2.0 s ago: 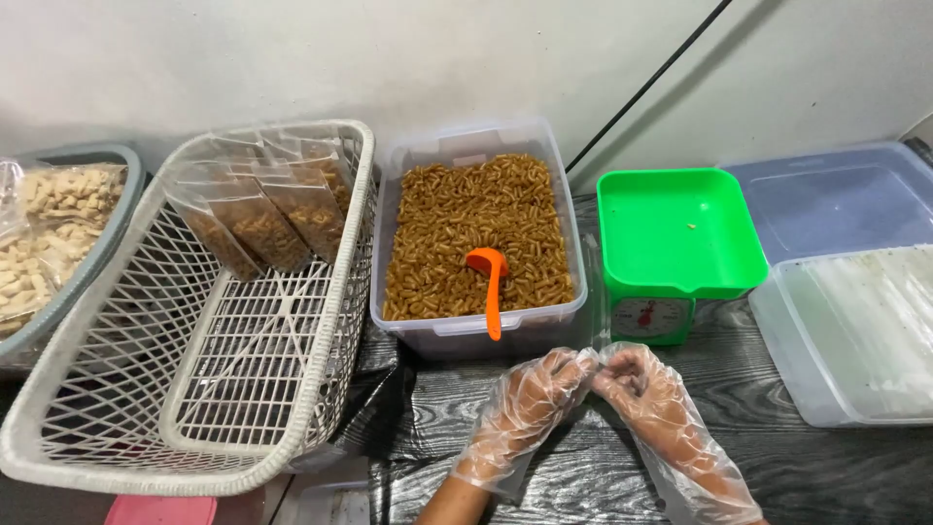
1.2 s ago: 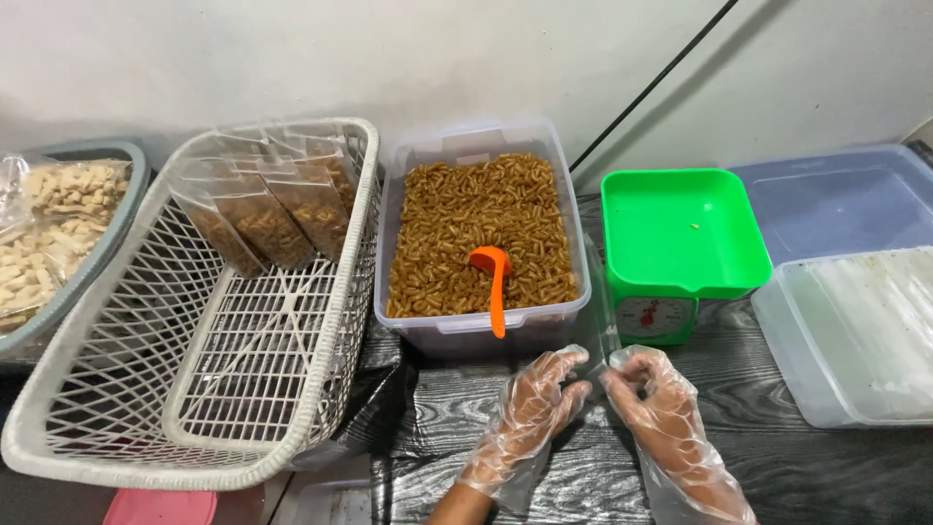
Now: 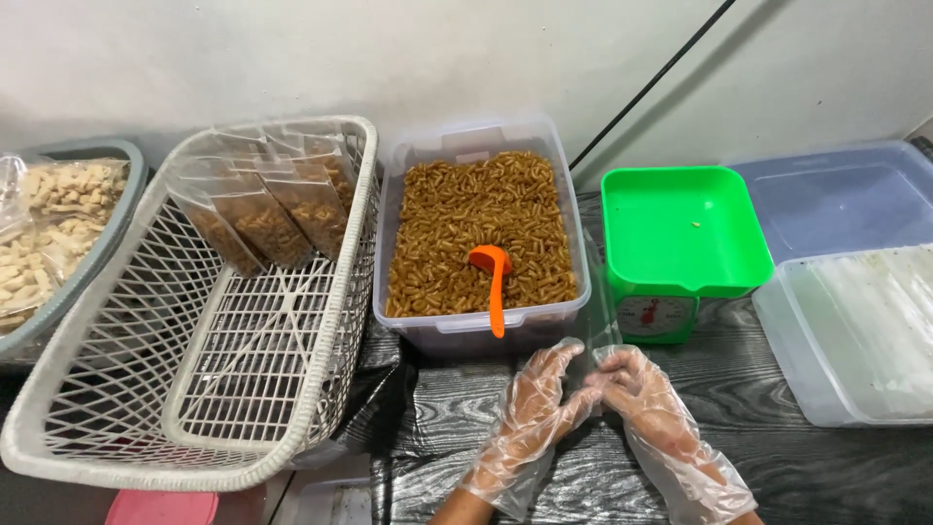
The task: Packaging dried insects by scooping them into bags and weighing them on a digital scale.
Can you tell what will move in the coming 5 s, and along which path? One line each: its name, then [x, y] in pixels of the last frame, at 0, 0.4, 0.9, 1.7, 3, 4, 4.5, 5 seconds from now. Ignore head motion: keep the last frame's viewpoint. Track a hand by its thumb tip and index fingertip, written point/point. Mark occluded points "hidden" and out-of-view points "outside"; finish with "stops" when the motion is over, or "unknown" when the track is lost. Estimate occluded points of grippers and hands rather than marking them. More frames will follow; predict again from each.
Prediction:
small clear plastic bag: [592, 375] [583, 380] [572, 391] [534, 433] [544, 433] [534, 426] [452, 382] [411, 358]
left hand: [594, 389]/[579, 345] [593, 404]/[583, 359] [559, 381]/[567, 383] outside/[552, 421] [571, 461]/[551, 371] [564, 471]/[522, 371] [490, 394]/[419, 331] [450, 355]/[382, 301]
right hand: [593, 380]/[603, 371] [595, 381]/[599, 379] [585, 405]/[584, 375] [556, 495]/[536, 367] [558, 456]/[550, 444] [554, 434]/[558, 435] [554, 379]/[556, 328] [484, 309]/[466, 287]

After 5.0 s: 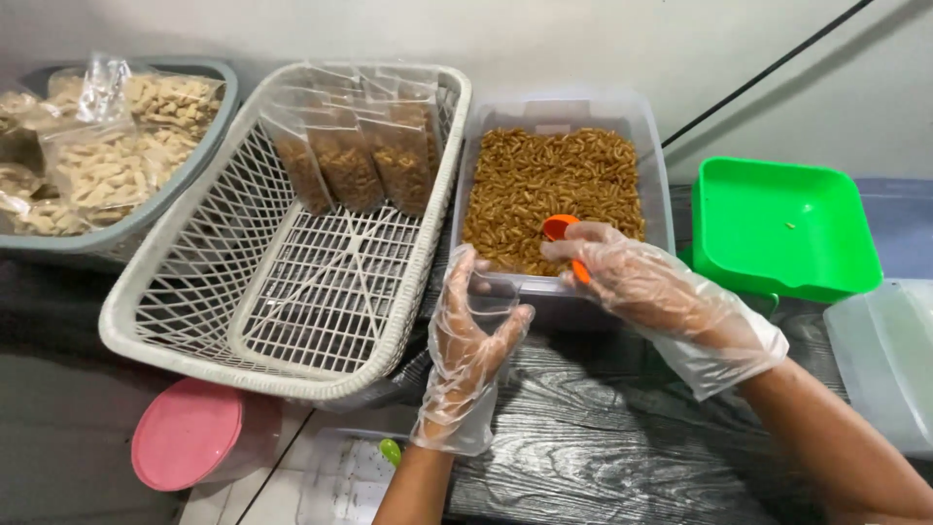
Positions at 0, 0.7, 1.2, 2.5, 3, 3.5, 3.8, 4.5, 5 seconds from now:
orange plastic scoop: [570, 245] [531, 207] [570, 223] [579, 205] [555, 238] [589, 209] [561, 226] [607, 207] [586, 239]
small clear plastic bag: [494, 309] [501, 295] [505, 285] stops
left hand: [534, 313]/[472, 249] [536, 307]/[480, 241] [535, 294]/[480, 238] stops
right hand: [568, 275]/[551, 251] [529, 206]/[518, 203] [584, 194]/[568, 203] [567, 213]/[563, 201] [553, 223]/[550, 230] [605, 180]/[591, 189] [570, 228]/[563, 216] [593, 215]/[589, 208] [574, 222]/[573, 233]

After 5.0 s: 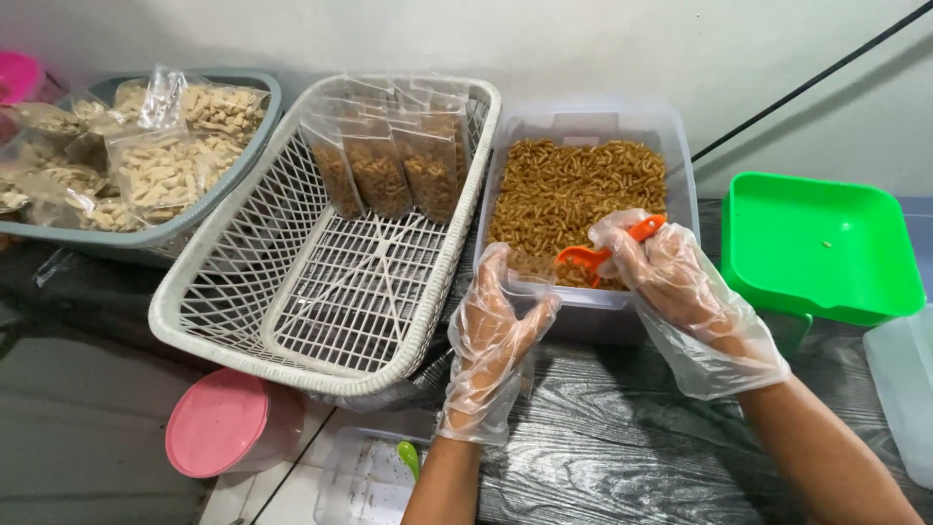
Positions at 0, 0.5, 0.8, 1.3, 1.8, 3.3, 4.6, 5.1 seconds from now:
orange plastic scoop: [605, 251] [624, 213] [587, 235] [573, 252] [562, 265] [580, 252] [587, 237] [587, 250]
right hand: [593, 233]/[592, 244] [642, 189]/[631, 189] [591, 215]/[586, 210] [576, 258]/[575, 241] [578, 291]/[567, 281] [576, 227]/[569, 236] [596, 220]/[592, 220] [595, 237]/[585, 236]

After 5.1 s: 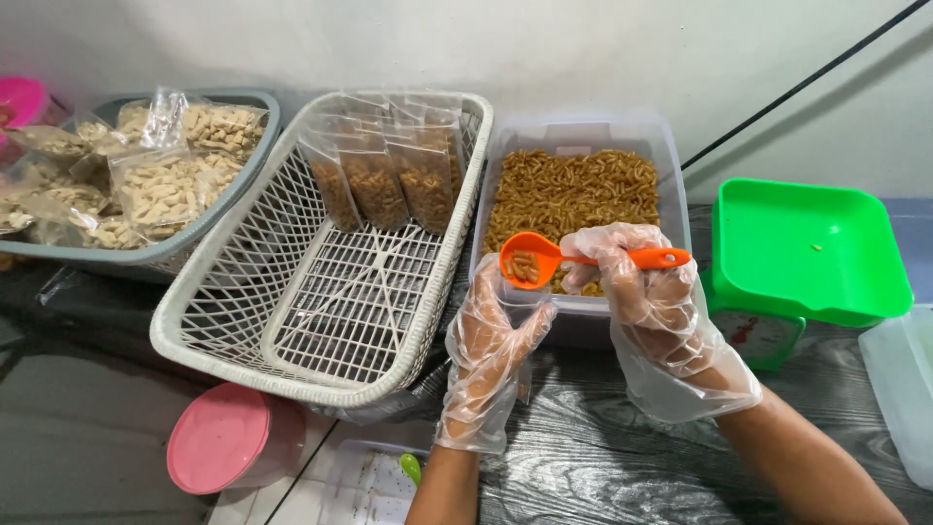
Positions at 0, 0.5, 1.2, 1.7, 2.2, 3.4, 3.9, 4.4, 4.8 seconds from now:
orange plastic scoop: [574, 258] [560, 262] [556, 270] [559, 269] [551, 248] [558, 263] [550, 272] [570, 238] [543, 266]
right hand: [582, 246]/[573, 245] [576, 257]/[573, 250] [561, 279]/[562, 277] [569, 299]/[558, 294] [548, 234]/[549, 249] [582, 252]/[574, 249] [565, 290]/[552, 278] [569, 234]/[562, 232] [542, 253]/[539, 254]

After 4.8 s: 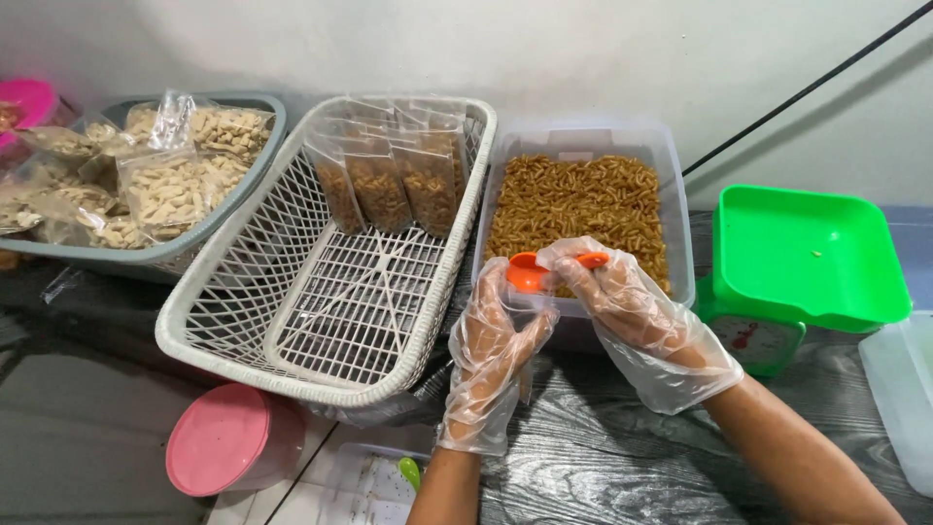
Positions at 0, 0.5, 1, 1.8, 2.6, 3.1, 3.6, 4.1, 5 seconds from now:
orange plastic scoop: [547, 268] [581, 264] [599, 249] [597, 236] [556, 268] [565, 268] [584, 260] [597, 264] [597, 236]
right hand: [546, 256]/[542, 257] [597, 236]/[584, 246] [625, 218]/[609, 229] [615, 208]/[602, 211] [587, 269]/[574, 277] [601, 288]/[586, 280] [585, 248]/[579, 249] [622, 228]/[598, 249] [639, 200]/[617, 215]

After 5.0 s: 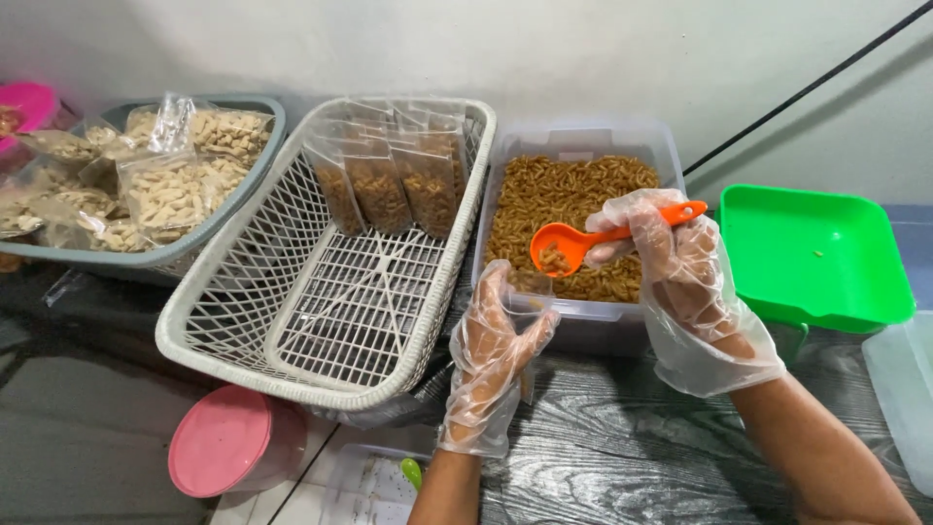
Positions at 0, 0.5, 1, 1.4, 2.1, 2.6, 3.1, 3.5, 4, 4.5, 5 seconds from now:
orange plastic scoop: [598, 238] [579, 242] [558, 262] [568, 258] [579, 266] [604, 232] [569, 230] [527, 240] [592, 238] [557, 268] [567, 212]
right hand: [639, 202]/[617, 216] [596, 224]/[584, 231] [587, 257]/[579, 259] [595, 258]/[586, 263] [592, 239]/[580, 253] [633, 202]/[609, 220] [568, 241]/[556, 243] [529, 225]/[519, 234] [615, 200]/[596, 218] [590, 271]/[571, 271] [565, 201]/[563, 210]

